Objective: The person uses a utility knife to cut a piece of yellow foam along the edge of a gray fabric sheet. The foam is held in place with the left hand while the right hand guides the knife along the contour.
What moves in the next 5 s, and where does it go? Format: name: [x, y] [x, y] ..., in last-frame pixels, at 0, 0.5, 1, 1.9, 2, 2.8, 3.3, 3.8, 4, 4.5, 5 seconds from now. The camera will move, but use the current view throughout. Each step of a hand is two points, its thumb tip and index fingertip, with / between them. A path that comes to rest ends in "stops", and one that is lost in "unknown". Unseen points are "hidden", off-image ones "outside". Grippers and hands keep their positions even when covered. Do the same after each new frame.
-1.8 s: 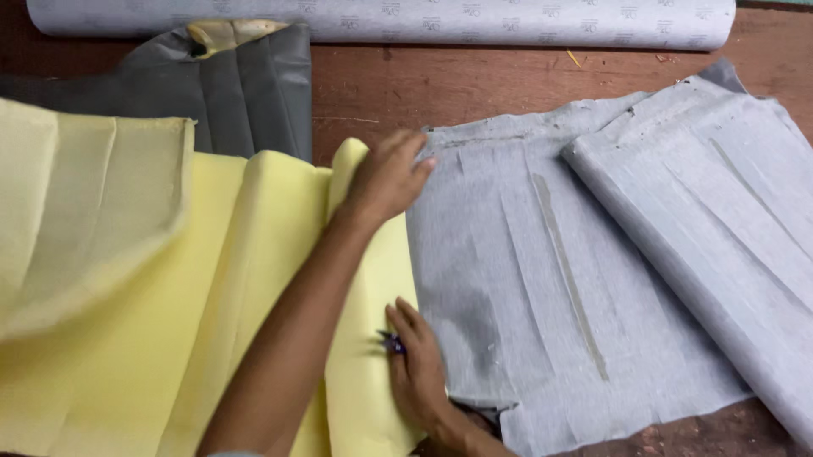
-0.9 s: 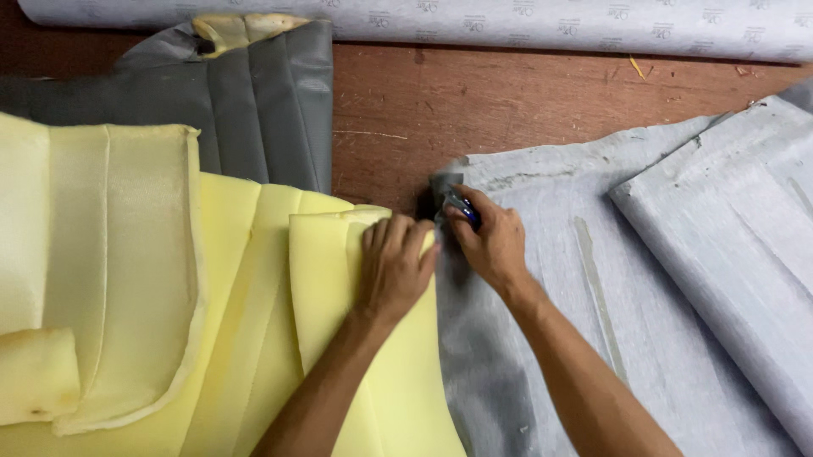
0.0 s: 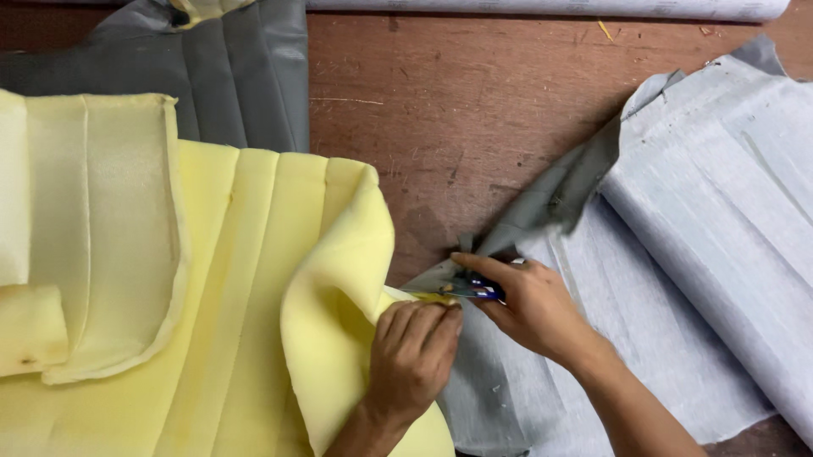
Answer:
blue-handled thread snips: [470, 289] [497, 287] [508, 277] [507, 289] [512, 292] [495, 309] [507, 325] [516, 320] [519, 309] [493, 299] [517, 316]
yellow ribbed foam padding: [267, 305] [272, 315] [280, 313] [277, 310] [279, 310] [284, 310] [287, 308] [285, 308] [279, 303] [282, 305] [283, 313]
gray fabric sheet with pale backing: [629, 273] [628, 277] [638, 281] [637, 279] [639, 282] [639, 286] [635, 284] [635, 287] [635, 285] [646, 289] [644, 285]
left hand: [457, 325]/[455, 308] [472, 300]/[451, 270] [463, 266]/[455, 268] [473, 314]/[463, 299] [474, 322]/[467, 315] [467, 316]/[467, 292] [474, 305]/[468, 304] [476, 311]/[471, 303] [462, 355]/[454, 338] [482, 408]/[459, 347] [483, 320]/[467, 301]
right hand: [475, 297]/[461, 261] [477, 287]/[474, 277] [488, 274]/[484, 277] [493, 291]/[491, 273] [497, 299]/[494, 280] [483, 306]/[480, 296] [480, 321]/[483, 329] [487, 320]/[482, 323] [486, 314]/[480, 318] [461, 304]/[458, 313] [480, 320]/[474, 325]

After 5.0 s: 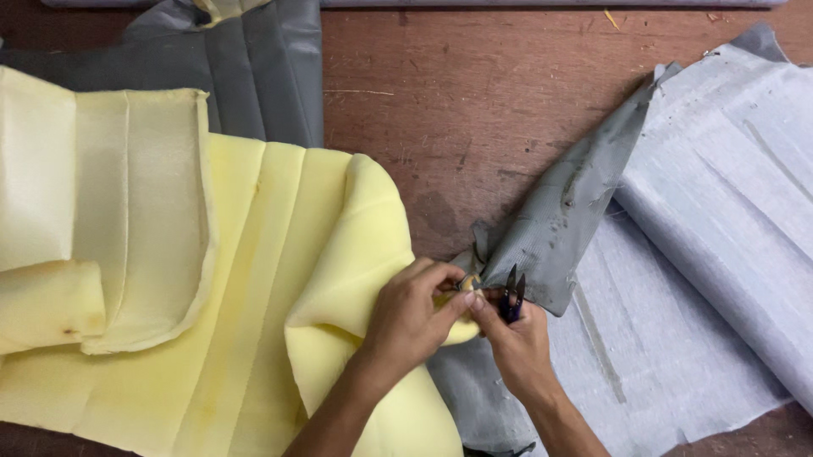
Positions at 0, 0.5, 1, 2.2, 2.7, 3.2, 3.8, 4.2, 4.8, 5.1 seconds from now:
blue-handled thread snips: [512, 294] [522, 311] [469, 284] [580, 318] [537, 343] [486, 383] [511, 368] [499, 369] [482, 378] [481, 377]
yellow ribbed foam padding: [282, 292] [287, 292] [283, 293] [294, 286] [294, 293] [296, 296] [303, 308] [296, 307] stops
gray fabric sheet with pale backing: [635, 260] [635, 255] [630, 259] [594, 229] [603, 226] [598, 243] stops
left hand: [474, 297]/[460, 280] [453, 275]/[454, 280] [455, 290]/[452, 281] [445, 429]/[466, 380] [457, 384]/[470, 378] [463, 391]/[462, 367] [496, 375]/[496, 366] [468, 385]/[467, 372] stops
right hand: [476, 299]/[470, 304] [494, 299]/[495, 281] [477, 288]/[472, 267] [567, 307]/[564, 288] [531, 353]/[523, 333] [493, 397]/[494, 374] [520, 382]/[520, 361] [501, 384]/[505, 358] [489, 388]/[496, 379] [489, 389]/[494, 376]

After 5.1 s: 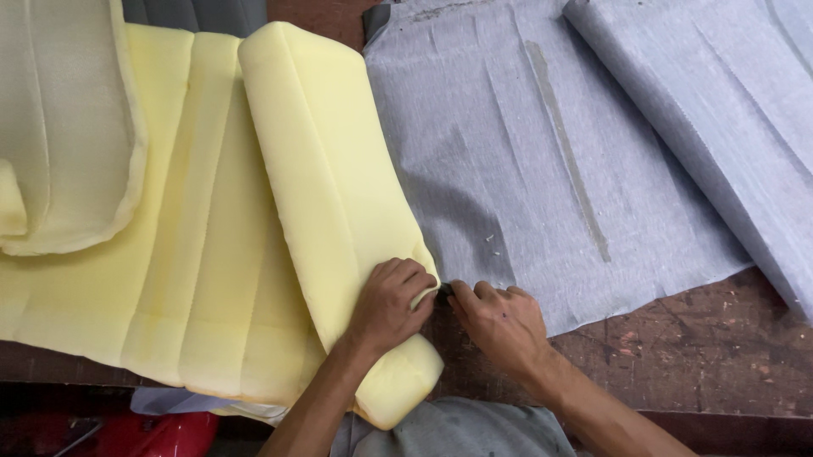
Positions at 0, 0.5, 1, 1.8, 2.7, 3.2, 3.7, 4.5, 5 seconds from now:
blue-handled thread snips: [446, 289] [447, 293] [465, 248] [554, 210] [500, 283] [468, 301] [462, 293] stops
yellow ribbed foam padding: [241, 218] [242, 222] [245, 217] [294, 207] [272, 208] [270, 216] [262, 209] [270, 196] [276, 195]
gray fabric sheet with pale backing: [574, 149] [574, 148] [570, 144] [607, 142] [614, 144] [614, 155] [611, 149] [590, 155] [596, 156]
left hand: [432, 295]/[431, 286] [428, 293]/[430, 286] [430, 292]/[427, 275] [515, 265]/[518, 253] [450, 287]/[450, 279] [451, 293]/[449, 286] [445, 291]/[445, 285] [442, 287]/[442, 282] [439, 286]/[439, 280]
right hand: [453, 299]/[459, 288] [459, 305]/[459, 285] [473, 257]/[464, 248] [548, 213]/[563, 199] [491, 294]/[505, 262] [470, 314]/[471, 288] [470, 309]/[472, 287] [458, 304]/[465, 284] [462, 304]/[468, 285]

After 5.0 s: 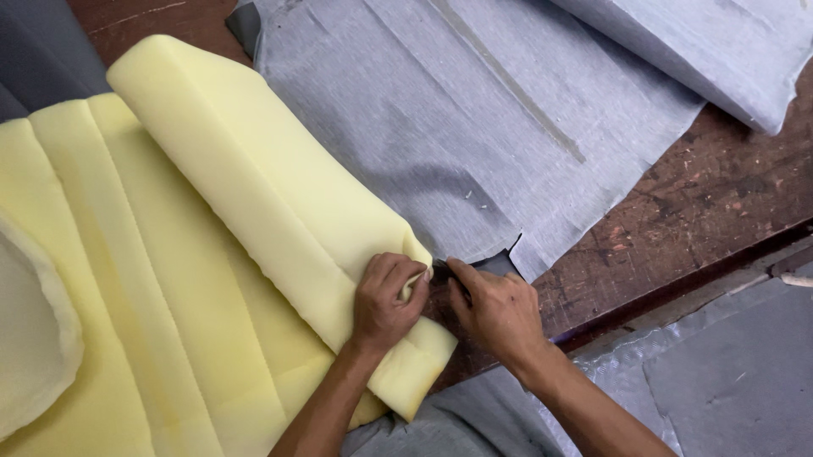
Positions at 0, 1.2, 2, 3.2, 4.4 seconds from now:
blue-handled thread snips: [443, 270] [441, 265] [439, 264] [431, 261] [424, 258]
left hand: [423, 274]/[420, 270] [419, 276]/[415, 272] [416, 274]/[410, 270] [392, 270]/[389, 267] [386, 275]/[383, 271]
right hand: [452, 282]/[449, 261] [445, 279]/[443, 256] [443, 276]/[442, 254] [438, 280]/[439, 253] [431, 270]/[433, 249]

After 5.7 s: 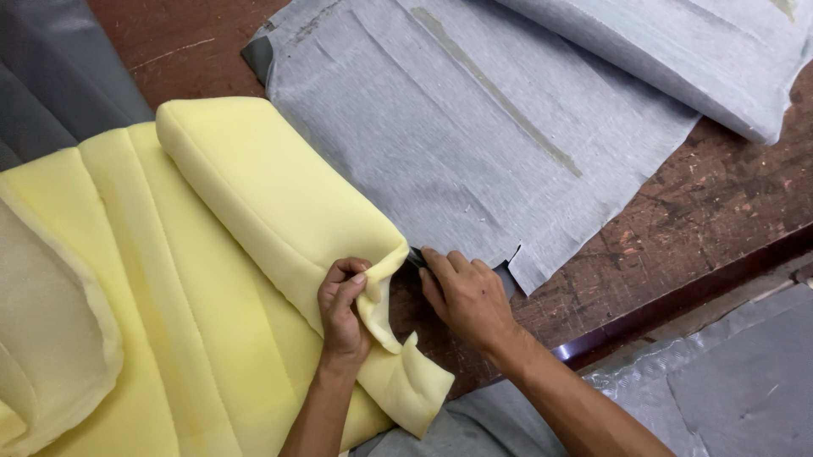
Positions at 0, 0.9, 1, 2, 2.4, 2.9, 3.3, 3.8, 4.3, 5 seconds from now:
blue-handled thread snips: [418, 258] [414, 258] [415, 256] [410, 250] [408, 248] [406, 246] [403, 241] [401, 239] [399, 240] [391, 240]
left hand: [360, 279]/[362, 268] [342, 279]/[345, 270] [341, 279]/[344, 270] [334, 284]/[341, 275] [323, 290]/[333, 283] [312, 293]/[326, 290] [316, 296]/[327, 290] [312, 301]/[325, 295] [307, 304]/[321, 306] [300, 317]/[315, 320]
right hand: [423, 274]/[426, 251] [423, 274]/[424, 252] [424, 274]/[426, 249] [417, 265]/[419, 243] [415, 265]/[417, 240] [415, 264]/[416, 241] [409, 257]/[410, 235] [408, 255]/[409, 232] [407, 257]/[408, 233] [398, 255]/[399, 233]

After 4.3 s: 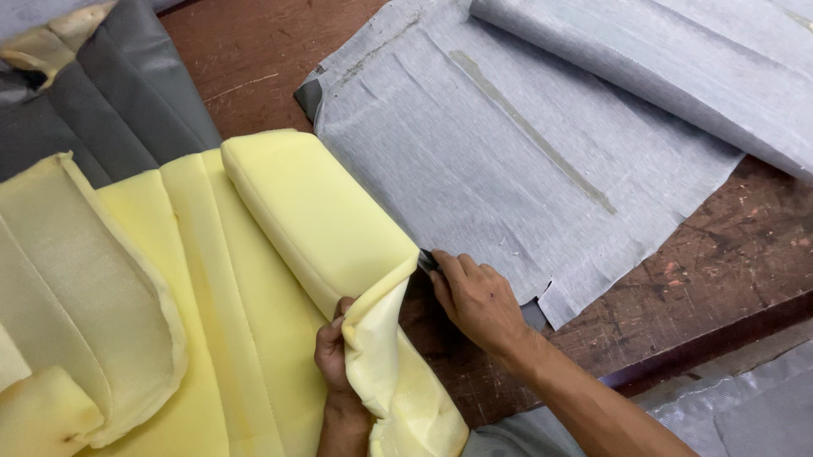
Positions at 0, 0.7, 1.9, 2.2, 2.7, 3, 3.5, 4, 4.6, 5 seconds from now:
blue-handled thread snips: [427, 260] [419, 260] [415, 257] [415, 257] [411, 260] [408, 256] [449, 248] [543, 218] [589, 195] [446, 273]
yellow ribbed foam padding: [287, 302] [285, 301] [289, 303] [289, 303] [289, 303] [290, 304] [282, 314] [277, 316] [269, 307] [255, 310]
gray fabric sheet with pale backing: [546, 136] [542, 137] [548, 140] [549, 140] [548, 142] [547, 144] [544, 153] [536, 152] [536, 145] [536, 145]
left hand: [339, 318]/[352, 320] [332, 330]/[345, 333] [330, 337]/[344, 344] [322, 337]/[336, 342] [319, 346]/[335, 346] [320, 349]/[337, 348] [347, 351]/[365, 347] [472, 298]/[457, 278] [432, 303]/[436, 297] [405, 287]/[406, 260]
right hand: [434, 277]/[436, 254] [426, 274]/[428, 253] [419, 267]/[423, 250] [421, 272]/[424, 249] [418, 268]/[419, 250] [414, 271]/[416, 248] [443, 262]/[454, 234] [547, 229]/[544, 208] [580, 213]/[582, 197] [449, 288]/[447, 254]

